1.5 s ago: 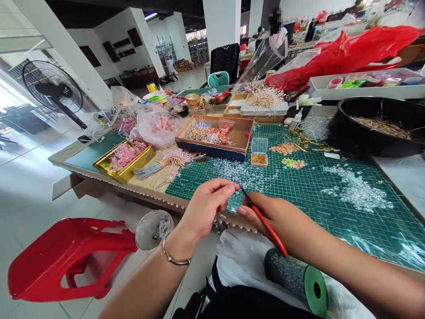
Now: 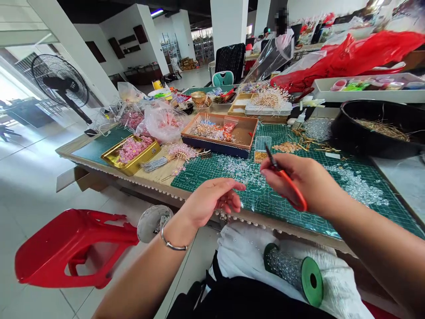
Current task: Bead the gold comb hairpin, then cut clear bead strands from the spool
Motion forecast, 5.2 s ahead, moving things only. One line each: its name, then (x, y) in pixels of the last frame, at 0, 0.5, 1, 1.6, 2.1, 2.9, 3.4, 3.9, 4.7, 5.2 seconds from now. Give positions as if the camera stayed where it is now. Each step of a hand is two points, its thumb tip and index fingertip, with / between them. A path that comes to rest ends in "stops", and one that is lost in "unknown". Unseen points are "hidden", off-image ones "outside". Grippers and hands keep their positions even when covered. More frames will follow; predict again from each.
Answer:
red-handled scissors: (286, 180) (351, 192) (296, 191) (257, 189) (256, 177) (355, 196) (293, 198) (256, 200) (259, 188) (352, 220)
clear bead strand: (242, 200) (231, 222) (232, 203) (238, 170) (238, 170) (229, 229) (225, 204) (233, 175) (239, 180) (249, 235)
left hand: (235, 182)/(244, 191) (227, 219)/(230, 224) (228, 198)/(233, 204) (239, 167)/(240, 173) (238, 168)/(239, 173) (226, 223)/(229, 228) (221, 198)/(225, 205) (232, 174)/(235, 175) (239, 181)/(240, 185) (245, 236)/(248, 237)
right hand: (263, 173)/(264, 176) (320, 177)/(322, 185) unknown

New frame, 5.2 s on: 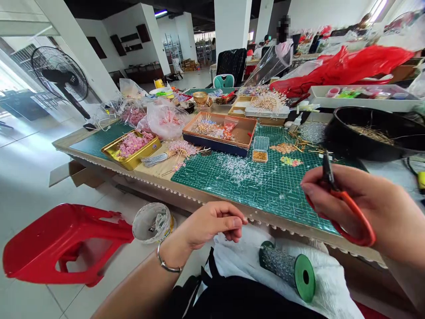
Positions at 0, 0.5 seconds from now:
red-handled scissors: (339, 204) (417, 202)
left hand: (244, 222)/(246, 224) (254, 221)/(255, 222)
right hand: (302, 192)/(309, 197) (349, 177)/(354, 185)

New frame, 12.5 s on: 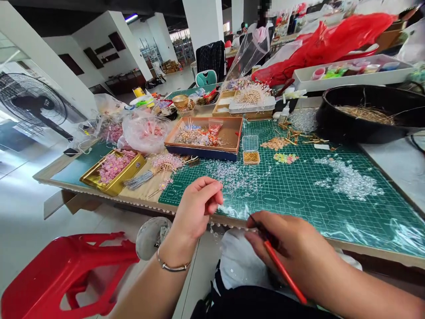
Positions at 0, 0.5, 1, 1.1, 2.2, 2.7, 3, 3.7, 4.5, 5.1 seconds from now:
red-handled scissors: (276, 258) (281, 191) (279, 175) (280, 174) (257, 200) (249, 180) (250, 184) (280, 174) (255, 211) (251, 194)
clear bead strand: (214, 226) (234, 187) (232, 195) (232, 194) (229, 185) (229, 175) (223, 192) (215, 218) (226, 193) (225, 178)
left hand: (222, 184)/(219, 191) (235, 184)/(232, 190) (232, 191)/(233, 195) (229, 189)/(233, 193) (232, 177)/(232, 160) (227, 168)/(224, 151) (230, 179)/(231, 166) (214, 210)/(217, 214) (225, 186)/(230, 179) (223, 173)/(220, 153)
right hand: (249, 236)/(252, 235) (252, 181)/(254, 193) (257, 168)/(262, 178) (257, 166)/(262, 177) (234, 193)/(248, 200) (231, 175)/(239, 179) (231, 180)/(235, 185) (262, 163)/(261, 168) (230, 201)/(243, 208) (228, 188)/(242, 194)

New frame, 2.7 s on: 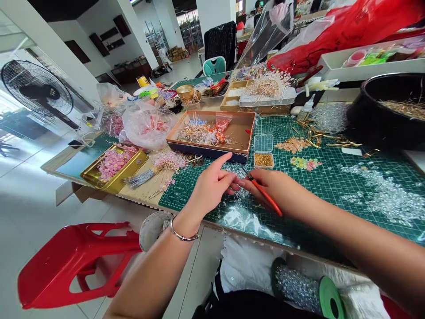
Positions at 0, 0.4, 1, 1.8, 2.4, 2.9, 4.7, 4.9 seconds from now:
red-handled scissors: (263, 192) (267, 203) (310, 195) (270, 235) (266, 212) (258, 205) hidden (297, 301)
clear bead strand: (238, 184) (231, 208) (221, 240) (235, 209) (234, 190) (232, 186) (208, 264) (219, 231)
left hand: (237, 176)/(233, 154) (242, 195)/(242, 174) (219, 232)/(222, 235) (234, 200)/(240, 191) (232, 183)/(229, 158) (233, 183)/(233, 157) (217, 246)/(216, 251) (221, 224)/(221, 228)
right hand: (241, 185)/(250, 189) (243, 195)/(247, 200) (285, 178)/(282, 182) (240, 219)/(254, 226) (238, 202)/(253, 208) (234, 194)/(247, 201) unknown

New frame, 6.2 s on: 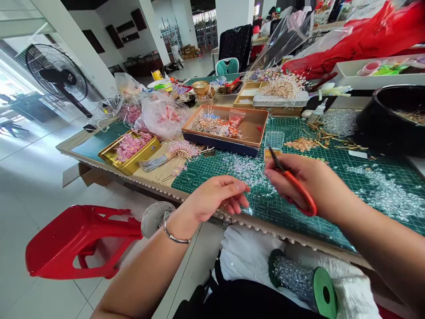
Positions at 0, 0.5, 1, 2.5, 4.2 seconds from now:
red-handled scissors: (292, 183) hidden hidden (266, 177) (394, 255)
clear bead strand: (248, 198) (237, 223) (231, 215) (245, 175) (249, 302)
left hand: (246, 186)/(249, 193) (237, 220)/(238, 221) (235, 210)/(232, 215) (247, 172)/(243, 178) (243, 291)/(243, 291)

